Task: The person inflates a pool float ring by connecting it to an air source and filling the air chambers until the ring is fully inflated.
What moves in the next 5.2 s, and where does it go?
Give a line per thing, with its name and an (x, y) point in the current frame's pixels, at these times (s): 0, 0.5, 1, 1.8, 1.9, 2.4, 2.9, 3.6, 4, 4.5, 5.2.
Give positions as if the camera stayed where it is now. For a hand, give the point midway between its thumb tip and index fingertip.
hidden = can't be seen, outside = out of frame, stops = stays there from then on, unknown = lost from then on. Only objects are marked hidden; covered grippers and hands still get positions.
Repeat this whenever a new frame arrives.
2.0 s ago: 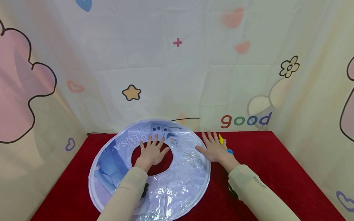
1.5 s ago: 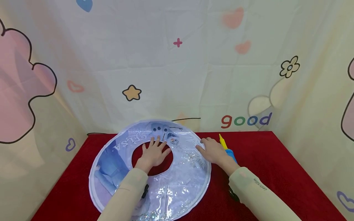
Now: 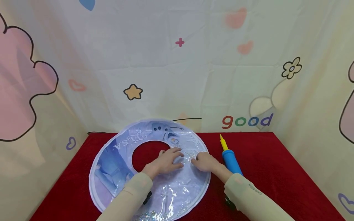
left hand: (185, 157) (189, 156) (189, 154) (188, 153) (188, 153) (187, 152) (187, 152) (186, 152) (187, 151) (190, 151) (190, 150)
right hand: (195, 160) (195, 157) (193, 154) (190, 154) (190, 154) (190, 155) (190, 155) (190, 155) (193, 152) stops

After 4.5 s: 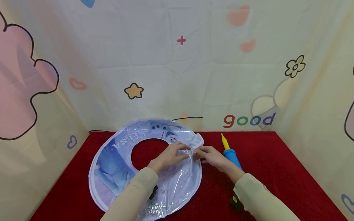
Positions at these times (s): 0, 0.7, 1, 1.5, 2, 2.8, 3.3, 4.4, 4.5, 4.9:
blue and yellow hand pump: (232, 158) (232, 158) (232, 158) (232, 158) (232, 158) (233, 165) (236, 163) (226, 148) (226, 148) (224, 150)
left hand: (190, 150) (191, 150) (190, 150) (190, 150) (189, 150) (186, 151) (183, 149) (177, 148) stops
right hand: (195, 150) (196, 151) (195, 151) (196, 153) (199, 156) (223, 149) (231, 157) (225, 147) (225, 147) (221, 148)

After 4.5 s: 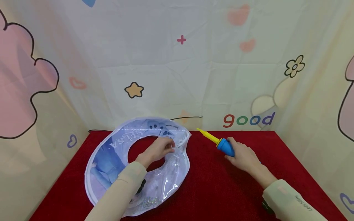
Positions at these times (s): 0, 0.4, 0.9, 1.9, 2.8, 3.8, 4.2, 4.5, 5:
blue and yellow hand pump: (226, 147) (224, 149) (221, 155) (220, 156) (218, 157) (214, 155) (208, 153) (205, 151) (201, 151)
left hand: (177, 147) (178, 148) (181, 149) (183, 150) (182, 151) (180, 147) (190, 146) (191, 146) (186, 148)
right hand: (224, 146) (221, 147) (218, 152) (218, 154) (216, 154) (212, 153) (206, 151) (204, 149) (201, 149)

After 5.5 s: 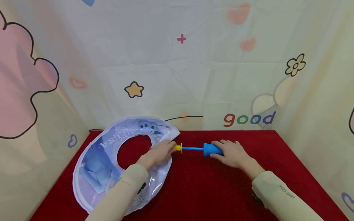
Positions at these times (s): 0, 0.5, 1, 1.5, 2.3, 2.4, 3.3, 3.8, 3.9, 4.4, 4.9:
blue and yellow hand pump: (209, 150) (217, 147) (205, 147) (198, 147) (218, 144) (218, 144) (197, 145) (211, 144) (215, 144) (218, 145) (199, 144)
left hand: (178, 147) (178, 145) (183, 145) (185, 144) (182, 144) (182, 143) (188, 143) (184, 143) (183, 142) (184, 143) (188, 142)
right hand: (211, 147) (220, 144) (206, 144) (199, 145) (220, 142) (220, 142) (197, 142) (214, 141) (217, 141) (219, 141) (200, 141)

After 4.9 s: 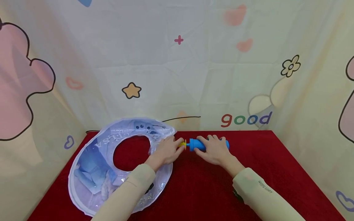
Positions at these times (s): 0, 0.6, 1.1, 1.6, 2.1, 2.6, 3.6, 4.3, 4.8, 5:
blue and yellow hand pump: (196, 145) (204, 145) (216, 143) (203, 144) (194, 145) (210, 144) (199, 145) (202, 145) (216, 145) (213, 146)
right hand: (197, 142) (205, 143) (219, 140) (205, 141) (195, 142) (212, 142) (200, 142) (203, 143) (218, 142) (215, 142)

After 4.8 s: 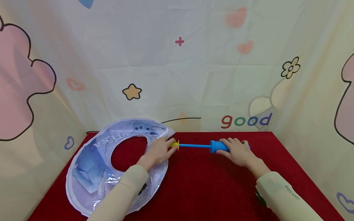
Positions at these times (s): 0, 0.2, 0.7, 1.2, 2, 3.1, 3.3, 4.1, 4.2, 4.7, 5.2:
blue and yellow hand pump: (215, 147) (212, 147) (195, 146) (197, 145) (215, 144) (202, 145) (209, 144) (200, 143) (197, 143) (199, 143) (215, 140)
right hand: (217, 144) (214, 144) (196, 143) (198, 143) (216, 141) (204, 142) (211, 141) (201, 140) (197, 140) (201, 140) (216, 137)

